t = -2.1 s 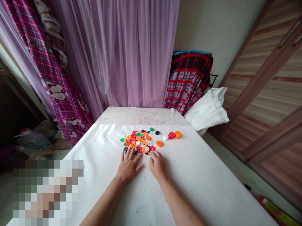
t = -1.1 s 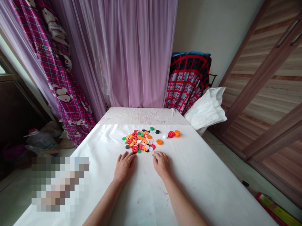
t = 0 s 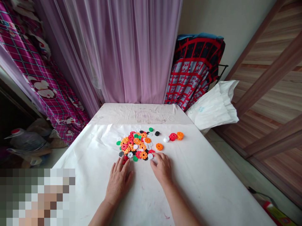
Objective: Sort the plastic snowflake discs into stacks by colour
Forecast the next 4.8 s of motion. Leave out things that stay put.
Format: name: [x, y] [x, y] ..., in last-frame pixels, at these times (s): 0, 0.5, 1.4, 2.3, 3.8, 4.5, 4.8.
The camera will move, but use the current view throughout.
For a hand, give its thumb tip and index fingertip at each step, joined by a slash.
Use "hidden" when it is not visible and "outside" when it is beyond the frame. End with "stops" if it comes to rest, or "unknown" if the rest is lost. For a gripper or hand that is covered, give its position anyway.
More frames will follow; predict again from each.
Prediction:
white snowflake disc: [151, 156] [150, 157] [152, 158] [151, 161] [167, 153] stops
left hand: [129, 171]/[129, 160] [123, 167]/[125, 159] stops
right hand: [153, 160]/[152, 154] [151, 160]/[151, 154] [152, 160]/[151, 156] [167, 155]/[166, 156] [170, 152]/[169, 153] [168, 154]/[168, 151] [160, 155]/[159, 152]

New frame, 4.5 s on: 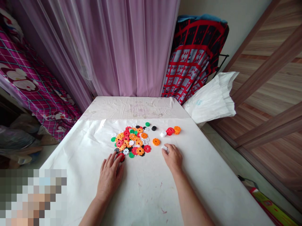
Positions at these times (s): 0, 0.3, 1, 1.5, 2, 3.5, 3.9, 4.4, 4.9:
orange snowflake disc: [140, 151] [140, 151] [140, 151] [140, 151] [144, 150] hidden [139, 145] [139, 146] [139, 148]
right hand: [164, 149]/[164, 145] [157, 150]/[155, 147] [152, 154]/[151, 152] [143, 155]/[144, 150] [145, 151]/[146, 146] [143, 147]/[137, 143] [141, 147]/[136, 141] [140, 145]/[137, 141] [137, 150]/[135, 145]

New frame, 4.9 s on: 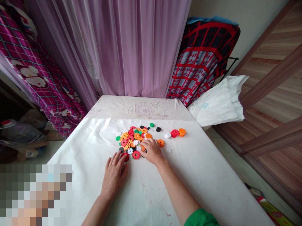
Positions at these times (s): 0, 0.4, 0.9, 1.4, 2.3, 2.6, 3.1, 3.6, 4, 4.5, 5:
red snowflake disc: [126, 158] [126, 158] [126, 158] [126, 158] [126, 158] [126, 158] [125, 158] [125, 157] [157, 152] stops
orange snowflake disc: [143, 148] [143, 147] [153, 142] [157, 140] [161, 142] stops
left hand: [124, 165]/[126, 156] [124, 164]/[126, 156] [124, 164]/[126, 155] [124, 165]/[126, 156] [124, 165]/[126, 156] [115, 161]/[118, 152] [113, 152]/[110, 145] [117, 149]/[115, 142] [117, 143]/[114, 138] stops
right hand: [141, 150]/[139, 145] [141, 148]/[140, 142] [151, 144]/[150, 137] [157, 142]/[156, 137] [162, 143]/[160, 139] [155, 148]/[151, 147] [125, 161]/[123, 157] [124, 160]/[124, 153] [158, 154]/[158, 150] [158, 155]/[157, 152] [157, 154]/[156, 152]

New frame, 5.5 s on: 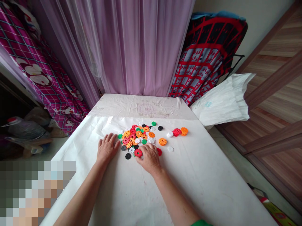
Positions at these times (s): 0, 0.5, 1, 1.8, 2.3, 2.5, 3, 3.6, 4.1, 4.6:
red snowflake disc: [138, 153] [148, 151] [158, 151] stops
orange snowflake disc: [152, 134] [152, 134] [152, 134] [152, 134] [151, 134] [151, 134] [162, 134] [163, 140] stops
right hand: [137, 155]/[138, 152] [148, 152]/[147, 148] [159, 152]/[158, 150] [159, 145]/[157, 145] [149, 137]/[151, 134] [149, 137]/[151, 134] [160, 137]/[161, 134] [162, 142]/[163, 138] [153, 139]/[152, 136] [141, 147]/[138, 146]

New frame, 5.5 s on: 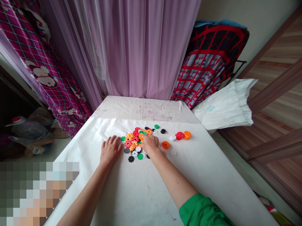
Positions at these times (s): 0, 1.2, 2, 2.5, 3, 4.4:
stack of orange snowflake discs: [166, 145] [166, 145] [165, 144] [166, 146] [166, 145] [191, 145]
right hand: [144, 144]/[144, 141] [169, 145]/[164, 138] [165, 146]/[163, 142] [165, 142]/[162, 143] [166, 149]/[163, 141] [192, 149]/[188, 144]

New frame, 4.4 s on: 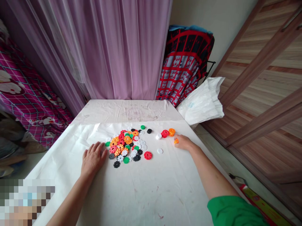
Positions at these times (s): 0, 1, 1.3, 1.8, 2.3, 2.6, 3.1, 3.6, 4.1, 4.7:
left hand: [105, 149]/[104, 144] [105, 149]/[103, 144] [105, 149]/[103, 144] [105, 149]/[103, 143] [105, 149]/[103, 144] [105, 149]/[104, 144] [105, 149]/[103, 144] [105, 149]/[103, 144] [104, 149]/[104, 144] [108, 161]/[106, 152]
right hand: [177, 145]/[174, 141] [179, 147]/[176, 146] [178, 145]/[175, 144] [172, 145]/[169, 143] [161, 140]/[157, 139] [160, 140]/[156, 139] [166, 138]/[164, 140] [167, 143]/[164, 143] [167, 148]/[162, 148] [166, 148]/[163, 146]

